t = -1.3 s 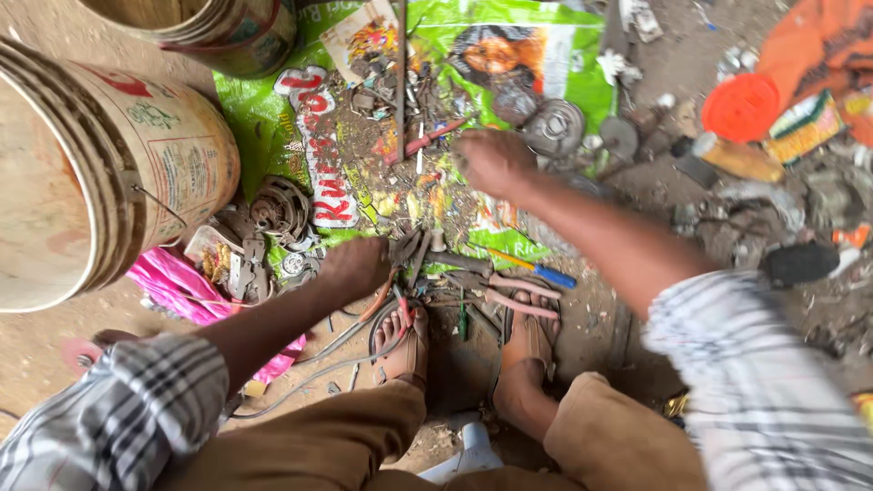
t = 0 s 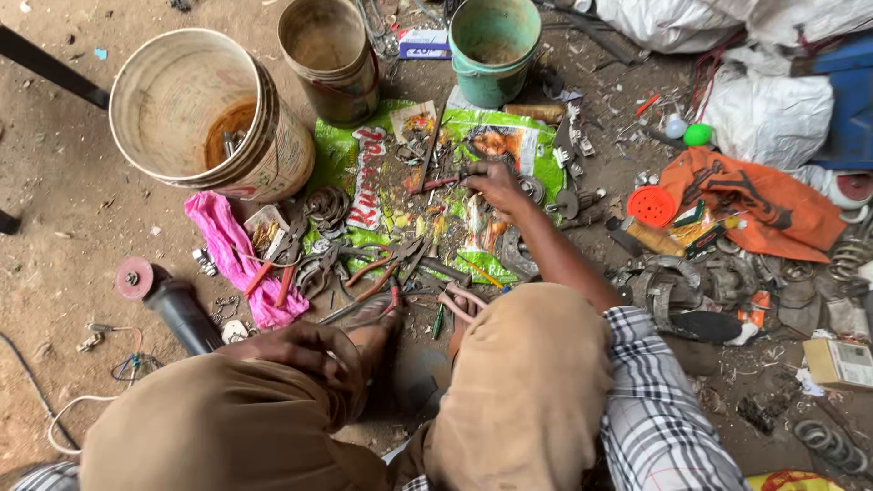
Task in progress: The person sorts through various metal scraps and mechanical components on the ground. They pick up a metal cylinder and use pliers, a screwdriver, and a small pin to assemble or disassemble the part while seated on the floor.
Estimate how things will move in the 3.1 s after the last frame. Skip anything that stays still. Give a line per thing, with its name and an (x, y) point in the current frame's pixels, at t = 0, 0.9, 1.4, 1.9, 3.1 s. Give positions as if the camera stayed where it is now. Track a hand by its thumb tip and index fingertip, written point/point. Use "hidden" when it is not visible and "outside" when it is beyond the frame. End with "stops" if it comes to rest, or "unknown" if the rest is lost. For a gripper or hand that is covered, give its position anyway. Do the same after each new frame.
small metal scrap piece: (468, 172) (379, 181) (320, 167) hidden hidden
left hand: (344, 359)/(345, 354) (313, 294)/(309, 293) (284, 341)/(282, 336) (287, 336)/(287, 335) (300, 320)/(298, 322)
right hand: (464, 186)/(462, 182) (375, 182)/(373, 179) (318, 165)/(313, 166) (374, 142)/(371, 143) (424, 148)/(426, 133)

